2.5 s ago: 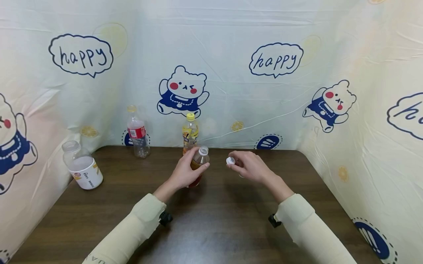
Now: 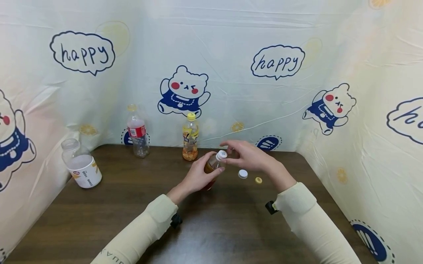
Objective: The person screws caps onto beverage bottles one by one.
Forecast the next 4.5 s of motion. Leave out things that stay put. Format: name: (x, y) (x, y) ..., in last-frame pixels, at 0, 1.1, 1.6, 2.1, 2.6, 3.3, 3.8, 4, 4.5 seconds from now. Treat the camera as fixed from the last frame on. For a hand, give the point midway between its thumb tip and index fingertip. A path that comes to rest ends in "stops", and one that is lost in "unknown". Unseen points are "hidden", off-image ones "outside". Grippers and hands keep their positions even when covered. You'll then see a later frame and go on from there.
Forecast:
right hand: (214, 155) (217, 160) (216, 161) (220, 162) (216, 154) (220, 160) (216, 160) (217, 161) (216, 156)

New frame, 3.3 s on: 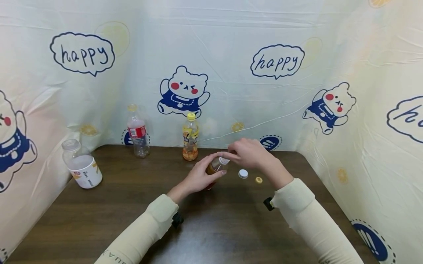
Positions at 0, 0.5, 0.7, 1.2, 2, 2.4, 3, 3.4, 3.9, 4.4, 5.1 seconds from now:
right hand: (220, 159) (216, 159) (217, 161) (216, 155) (218, 160) (215, 150) (216, 160) (219, 161) (216, 160) (217, 162) (214, 160)

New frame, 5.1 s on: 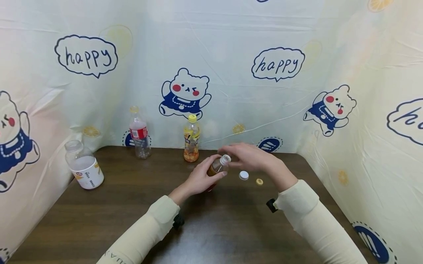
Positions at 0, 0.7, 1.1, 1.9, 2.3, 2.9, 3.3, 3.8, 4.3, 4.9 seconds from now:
bottle of amber tea: (214, 172) (214, 173) (214, 173) (198, 162) (187, 158) (180, 154) (178, 151) stops
small white bottle cap: (226, 159) (225, 159) (224, 161) (201, 145) (188, 140) (179, 135) (176, 132) stops
left hand: (218, 164) (218, 165) (218, 165) (196, 150) (183, 145) (174, 140) (171, 137) (170, 135) (167, 135) (149, 128)
right hand: (215, 161) (216, 163) (217, 161) (233, 167) (240, 172) (247, 175) (248, 176) (248, 181) stops

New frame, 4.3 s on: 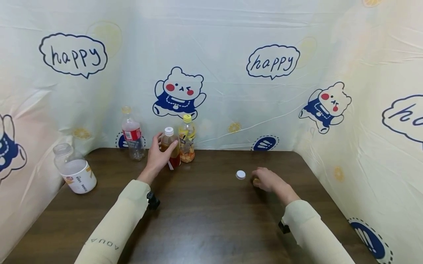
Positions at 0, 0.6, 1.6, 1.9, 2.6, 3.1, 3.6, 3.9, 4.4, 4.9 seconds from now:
empty cola bottle with red label: (133, 136) (133, 136) (132, 135) (133, 134) (130, 138) (139, 144) (142, 146) (144, 148) (146, 153) (156, 156)
yellow bottle cap: hidden hidden (256, 179) (257, 176) (256, 165) (249, 163) (247, 163) (244, 161) (241, 161) (240, 161)
left hand: (161, 136) (142, 129) (121, 118) (122, 119) (122, 122) (131, 128) (135, 130) (139, 133) (142, 138) (153, 141)
right hand: (247, 181) (248, 181) (250, 180) (249, 176) (248, 167) (241, 166) (238, 165) (236, 163) (233, 165) (232, 164)

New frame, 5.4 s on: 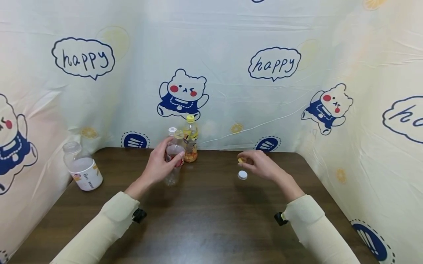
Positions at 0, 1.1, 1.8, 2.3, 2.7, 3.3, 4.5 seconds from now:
empty cola bottle with red label: (174, 158) (198, 159) (210, 161) stops
yellow bottle cap: (240, 160) (227, 147) (226, 142) (228, 145) (228, 146) (227, 146) (224, 146)
left hand: (173, 145) (200, 149) (213, 154) (217, 157) (219, 157) (217, 156) (215, 156)
right hand: (232, 163) (218, 149) (219, 144) (220, 148) (221, 149) (219, 148) (217, 148)

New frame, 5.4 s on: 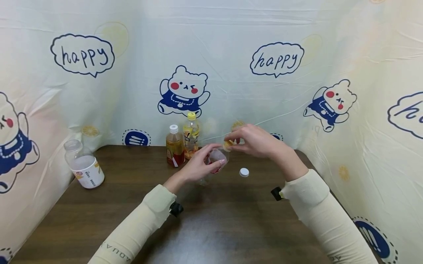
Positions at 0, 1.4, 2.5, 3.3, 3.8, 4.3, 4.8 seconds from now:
right hand: (220, 148) (217, 145) (223, 142) (224, 137) (223, 146) (231, 141) (223, 141)

